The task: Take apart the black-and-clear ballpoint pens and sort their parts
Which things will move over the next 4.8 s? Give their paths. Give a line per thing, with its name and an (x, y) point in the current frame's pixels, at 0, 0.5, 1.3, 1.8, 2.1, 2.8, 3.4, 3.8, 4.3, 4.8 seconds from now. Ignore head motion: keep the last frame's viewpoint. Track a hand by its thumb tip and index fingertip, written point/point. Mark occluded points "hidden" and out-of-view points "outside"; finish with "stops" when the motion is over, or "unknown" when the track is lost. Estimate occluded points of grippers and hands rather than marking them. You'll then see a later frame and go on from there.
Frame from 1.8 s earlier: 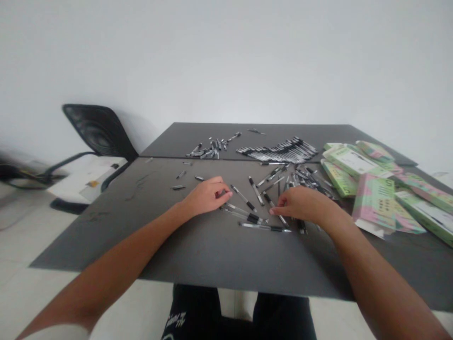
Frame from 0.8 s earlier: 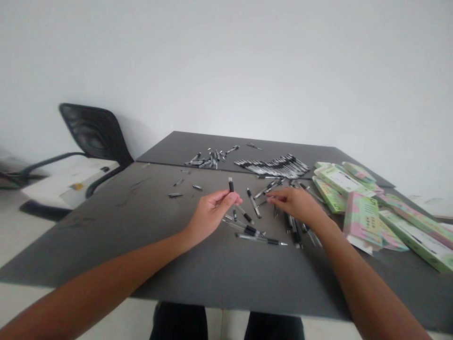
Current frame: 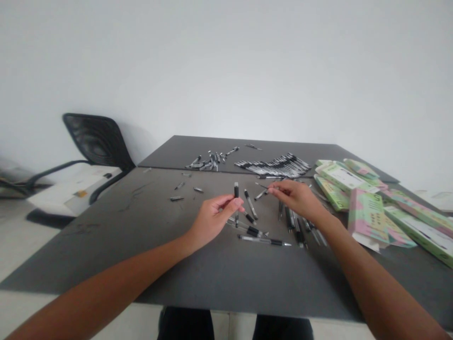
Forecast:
clear pen barrel with black grip: (236, 200) (244, 228) (247, 231) (247, 231) (246, 230) (246, 221) stops
thin black ink refill: (273, 190) (290, 186) (296, 189) (289, 188) (287, 188) hidden hidden hidden hidden hidden
left hand: (241, 200)/(243, 209) (258, 232)/(258, 236) (256, 235)/(258, 238) (257, 236)/(257, 240) (257, 234)/(256, 237) (249, 222)/(252, 228) (250, 224)/(254, 231) stops
right hand: (270, 190)/(267, 191) (288, 183)/(284, 188) (296, 186)/(289, 192) (287, 188)/(285, 192) (285, 193)/(281, 194) (288, 193)/(294, 195) (295, 209)/(296, 207) (300, 201)/(302, 200) (303, 211)/(303, 208) (293, 202)/(290, 199)

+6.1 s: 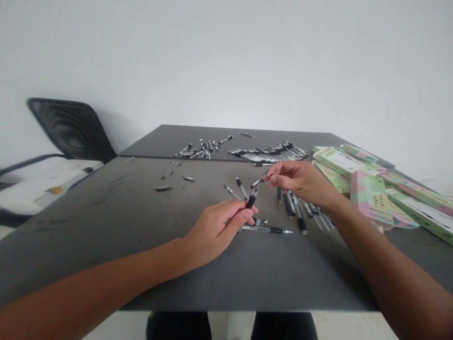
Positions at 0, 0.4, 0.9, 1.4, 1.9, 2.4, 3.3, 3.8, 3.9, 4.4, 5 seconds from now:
small silver pen tip cone: (268, 178) (262, 186) (269, 187) (270, 190) (266, 197) (262, 196) (250, 185) (258, 188) (255, 187) stops
right hand: (267, 178)/(268, 179) (260, 187)/(253, 183) (269, 188)/(262, 184) (270, 192)/(266, 186) (267, 197)/(260, 190) (261, 195)/(254, 188) (250, 187)/(242, 188) (248, 194)/(244, 191) (255, 186)/(239, 182) (260, 177)/(238, 181) (255, 185)/(232, 188)

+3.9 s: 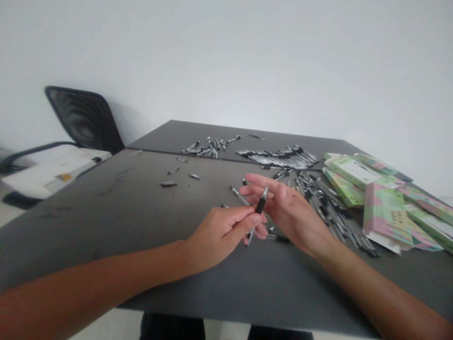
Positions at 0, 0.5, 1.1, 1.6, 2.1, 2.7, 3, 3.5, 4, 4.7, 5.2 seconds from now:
clear pen barrel with black grip: (257, 214) (257, 213) (259, 215) (257, 214) (252, 205) (220, 170) (221, 170) (227, 175) (229, 179) (230, 183) (233, 186)
small silver pen tip cone: (265, 192) (264, 189) (265, 190) (264, 189) (260, 177) (228, 148) (227, 151) (233, 159) (236, 163) (237, 168) (240, 172)
left hand: (258, 216)/(263, 231) (259, 214)/(263, 232) (262, 217)/(264, 238) (260, 216)/(262, 237) (256, 203)/(259, 218) (224, 167)/(228, 171) (225, 165)/(227, 177) (232, 174)/(232, 186) (234, 176)/(233, 190) (235, 180)/(234, 194) (238, 182)/(236, 198)
right hand: (269, 191)/(250, 186) (275, 183)/(249, 184) (269, 190)/(244, 191) (266, 193)/(250, 191) (277, 176)/(268, 176) (305, 172)/(303, 168) (309, 175)/(331, 186) (321, 203)/(317, 198) (320, 205)/(316, 201) (338, 215)/(333, 212) (330, 196)/(325, 194)

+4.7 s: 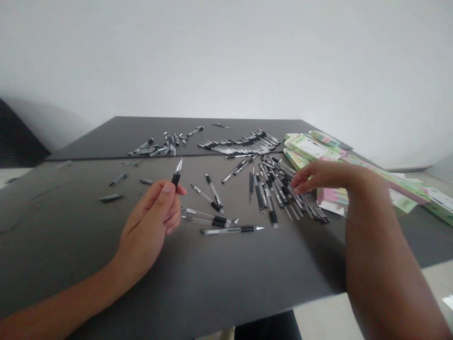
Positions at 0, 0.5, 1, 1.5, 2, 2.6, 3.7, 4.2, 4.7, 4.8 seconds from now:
clear pen barrel with black grip: (173, 185) (178, 188) (183, 190) (185, 192) (188, 192) (198, 198) (202, 207) stops
small silver pen tip cone: (179, 166) (184, 170) (191, 174) (194, 175) (198, 176) (211, 181) hidden hidden hidden hidden
clear pen cap with black clip: hidden hidden hidden hidden (276, 176) (222, 166) (210, 182) (211, 186) stops
left hand: (177, 181)/(183, 196) (181, 183)/(187, 200) (184, 187)/(190, 204) (187, 188)/(193, 207) (188, 189)/(195, 207) (192, 198)/(202, 215) (196, 210)/(204, 227) (198, 207)/(206, 222) stops
right hand: (297, 192)/(294, 190) (290, 175)/(287, 173) (285, 176)/(282, 175) (275, 173)/(278, 174) (274, 174)/(278, 174) (220, 163)/(218, 167) (209, 180)/(204, 174) (210, 191)/(202, 182) (215, 189)/(207, 194) (214, 188)/(207, 198)

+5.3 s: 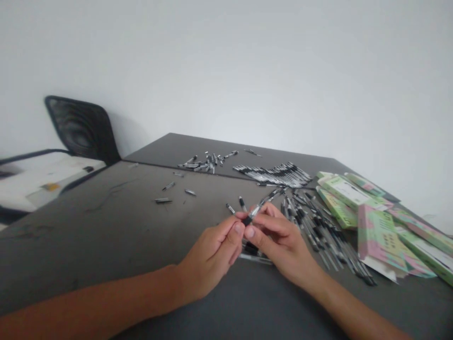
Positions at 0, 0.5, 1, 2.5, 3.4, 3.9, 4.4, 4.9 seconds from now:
clear pen barrel with black grip: (248, 220) (288, 177) (244, 171) (243, 170) hidden hidden hidden hidden
clear pen cap with black clip: (268, 199) (301, 152) hidden hidden hidden hidden hidden hidden
black-and-clear ballpoint pen: hidden hidden hidden hidden (292, 233) (292, 233) (291, 228) (277, 208)
left hand: (243, 221)/(245, 245) (237, 218)/(251, 235) (247, 229)/(251, 240) (255, 245)/(247, 249) (248, 249)/(240, 263) (248, 254)/(240, 267) (248, 254)/(238, 269) (252, 232)/(248, 234)
right hand: (244, 232)/(234, 222) (286, 166)/(280, 171) (245, 172)/(249, 173) (245, 170)/(250, 168) (293, 232)/(305, 234) (290, 224)/(305, 232) (289, 224)/(305, 234) (273, 211)/(274, 216)

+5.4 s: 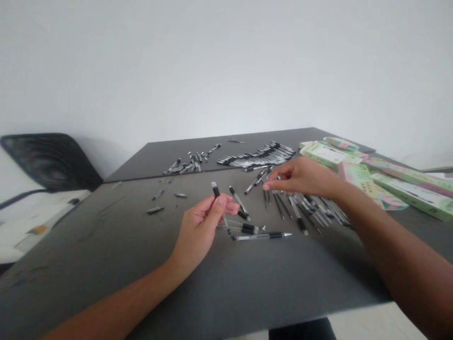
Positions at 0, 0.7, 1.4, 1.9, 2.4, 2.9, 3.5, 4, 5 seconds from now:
clear pen barrel with black grip: (221, 206) (228, 212) (229, 214) (230, 212) (235, 219) (237, 230) (238, 229) (232, 217) (197, 195)
thin black ink refill: hidden (278, 199) (270, 186) (265, 187) (270, 162) (279, 173) (274, 175) hidden hidden
left hand: (227, 195)/(233, 203) (235, 205)/(241, 216) (238, 209)/(243, 222) (237, 211)/(243, 223) (243, 218)/(248, 228) (248, 231)/(254, 231) (249, 229)/(254, 235) (238, 215)/(245, 222) (203, 185)/(211, 194)
right hand: (263, 190)/(267, 190) (281, 201)/(288, 202) (267, 175)/(271, 187) (253, 183)/(244, 174) (259, 163)/(252, 166) (276, 165)/(262, 195) (267, 174)/(254, 196) unknown

